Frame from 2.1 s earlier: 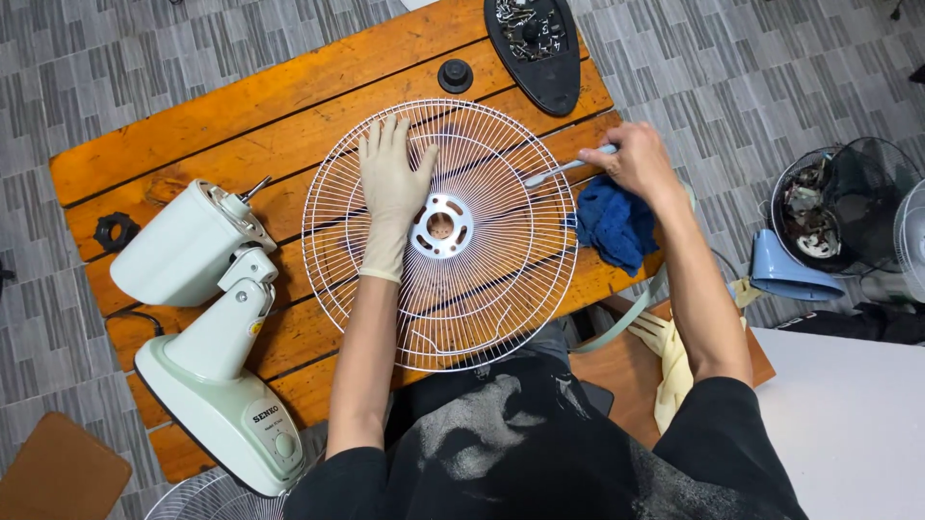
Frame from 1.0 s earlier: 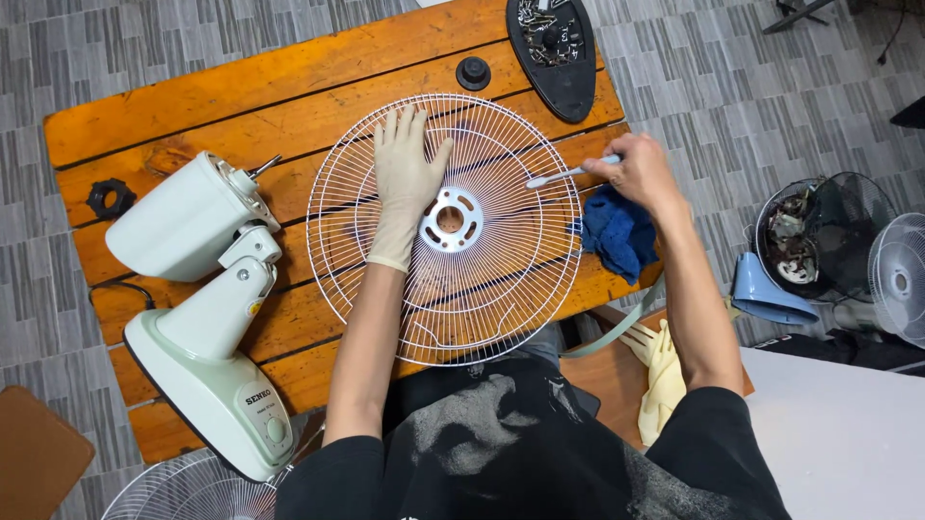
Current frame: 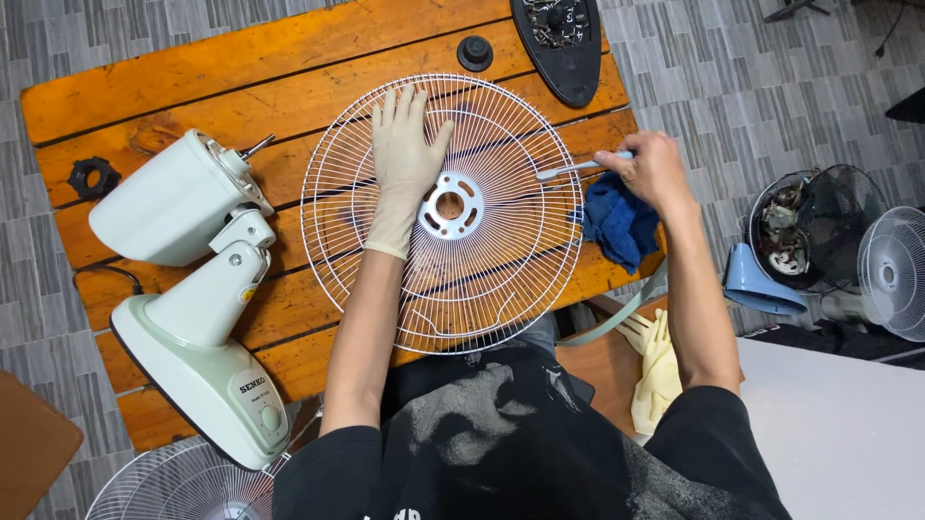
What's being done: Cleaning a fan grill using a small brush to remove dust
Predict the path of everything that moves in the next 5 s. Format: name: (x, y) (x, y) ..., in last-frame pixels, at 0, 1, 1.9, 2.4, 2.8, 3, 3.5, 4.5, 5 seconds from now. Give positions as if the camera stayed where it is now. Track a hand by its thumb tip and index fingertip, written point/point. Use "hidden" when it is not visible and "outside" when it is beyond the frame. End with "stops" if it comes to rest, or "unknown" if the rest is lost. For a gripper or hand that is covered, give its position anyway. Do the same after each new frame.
light blue toothbrush: (584, 165) (616, 170) (606, 97) (509, 183) (525, 192) (528, 192) (536, 190) (557, 187) (528, 199)
right hand: (594, 156)/(624, 168) (626, 162)/(653, 173) (648, 36)/(635, 59) (455, 176)/(484, 206) (462, 194)/(483, 203) (463, 194)/(486, 208) (474, 192)/(499, 206) (500, 165)/(518, 186) (449, 198)/(476, 209)

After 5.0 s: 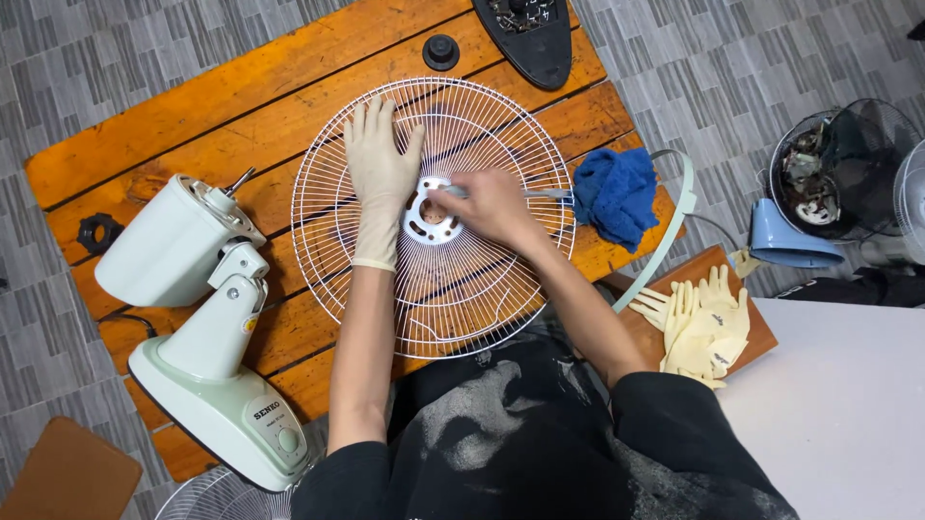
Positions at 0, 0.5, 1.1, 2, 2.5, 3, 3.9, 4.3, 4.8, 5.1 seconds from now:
light blue toothbrush: (509, 192) (506, 184) (496, 194) (520, 188) (504, 188) (522, 188) (489, 174) (492, 179) (495, 184) (507, 190)
right hand: (428, 203)/(459, 210) (437, 179)/(459, 200) (425, 195)/(451, 216) (465, 144)/(484, 167) (451, 162)/(465, 184) (477, 150)/(485, 170) (439, 152)/(449, 172) (446, 147)/(455, 170) (453, 154)/(462, 176) (470, 165)/(478, 184)

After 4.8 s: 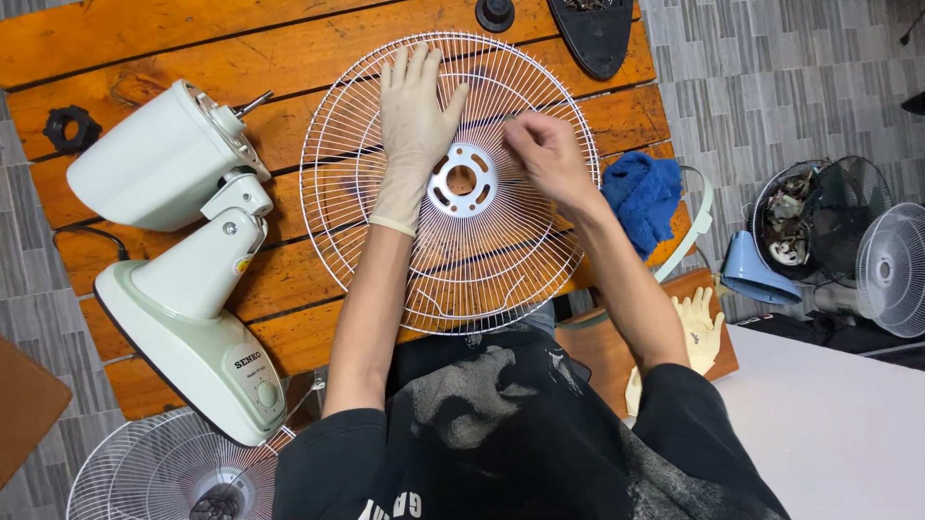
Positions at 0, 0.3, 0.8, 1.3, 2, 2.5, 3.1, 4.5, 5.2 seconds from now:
light blue toothbrush: (541, 168) (548, 177) (528, 175) (520, 176) (549, 171) (546, 171) (549, 167) (550, 207) (535, 203)
right hand: (504, 126)/(506, 152) (516, 142)/(518, 164) (494, 142)/(498, 166) (488, 129)/(488, 158) (543, 115)/(529, 145) (527, 115)/(517, 143) (550, 109)/(531, 134) (528, 171)/(528, 197) (513, 168)/(512, 191)

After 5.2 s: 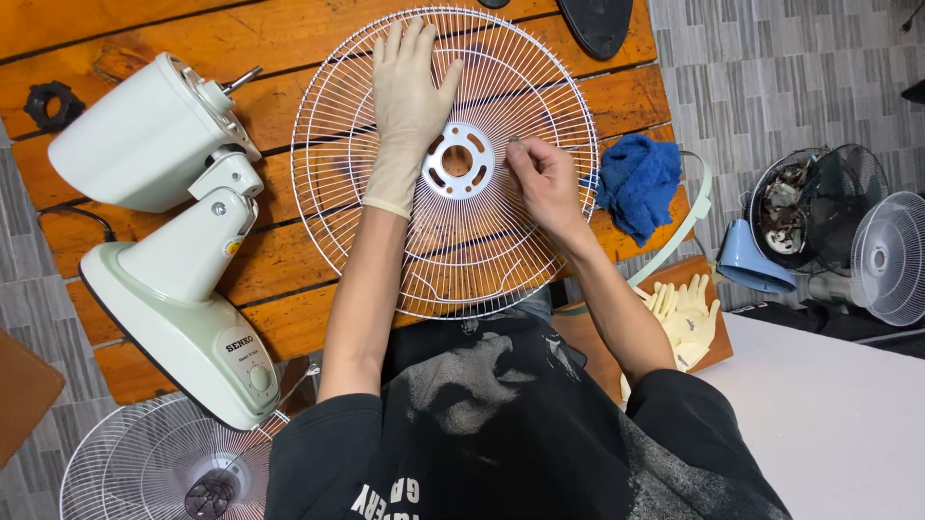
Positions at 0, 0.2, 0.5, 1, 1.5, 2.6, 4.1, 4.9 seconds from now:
light blue toothbrush: (532, 185) (535, 166) (543, 197) (535, 185) (528, 167) (542, 184) (547, 204) (522, 180)
right hand: (510, 148)/(509, 172) (530, 116)/(514, 139) (526, 160)/(525, 189) (519, 142)/(517, 175) (521, 112)/(506, 132) (549, 127)/(531, 151) (533, 150)/(531, 178) (522, 127)/(510, 149)

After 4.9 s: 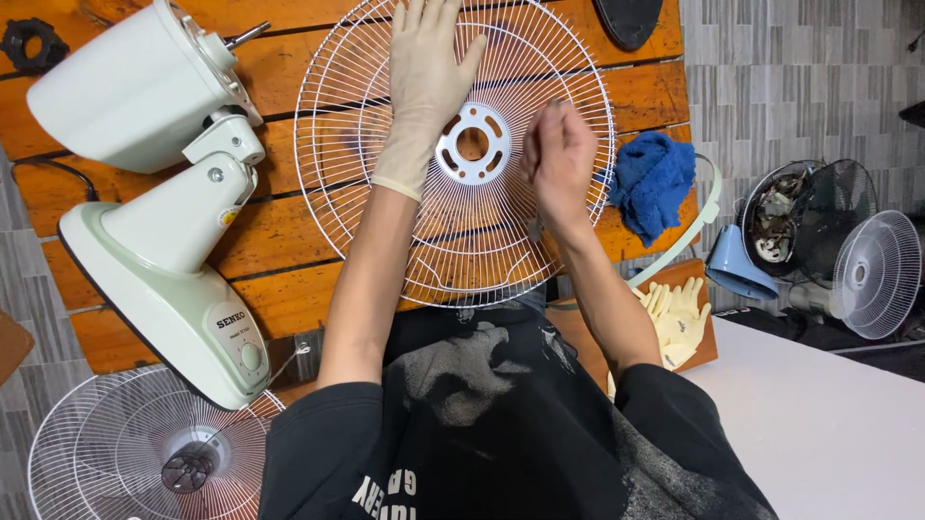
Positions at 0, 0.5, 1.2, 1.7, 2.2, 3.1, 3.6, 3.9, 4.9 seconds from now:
light blue toothbrush: (543, 170) (555, 193) (552, 185) (537, 223) (565, 196) (527, 255) (484, 236) (536, 242) (478, 248)
white wire fan grill with open hub: (467, 144) (467, 144) (467, 144) (467, 144) (467, 144) (474, 143) (472, 93) stops
right hand: (549, 114)/(534, 137) (569, 135)/(549, 158) (570, 122)/(550, 142) (535, 185)/(527, 206) (611, 142)/(581, 159) (550, 261)/(568, 251) (513, 250)/(528, 247) (560, 248)/(572, 244) (505, 262)/(502, 255)

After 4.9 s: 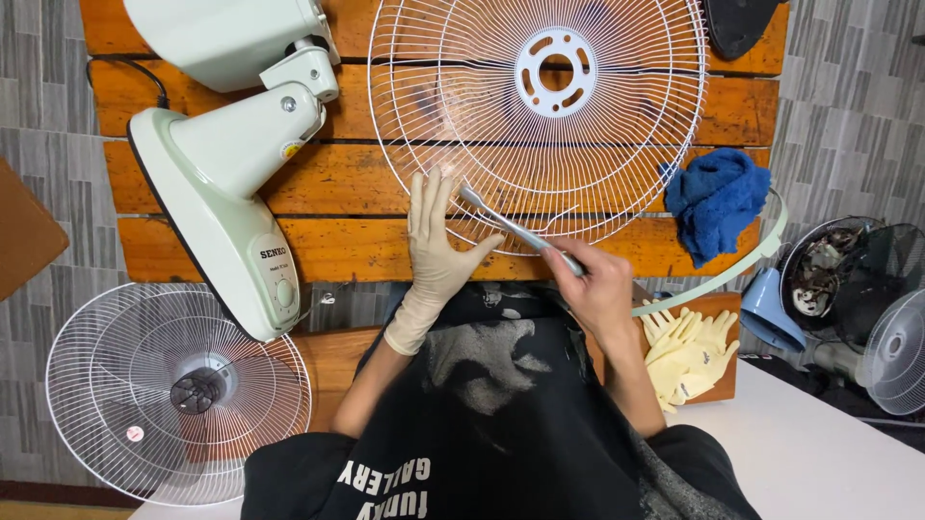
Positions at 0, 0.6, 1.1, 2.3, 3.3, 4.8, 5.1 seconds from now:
light blue toothbrush: (523, 233) (523, 223) (521, 216) (603, 232) (587, 213) (545, 235) (511, 211)
left hand: (506, 234)/(451, 176) (506, 233)/(456, 179) (506, 233)/(456, 179) (502, 233)/(454, 178) (502, 236)/(454, 180) (496, 232)/(438, 182) (495, 232)/(430, 182)
right hand: (547, 253)/(546, 245) (553, 238)/(550, 237) (549, 232)/(546, 229) (629, 236)/(633, 235) (616, 214)/(619, 213) (572, 246)/(569, 244) (542, 226)/(544, 221)

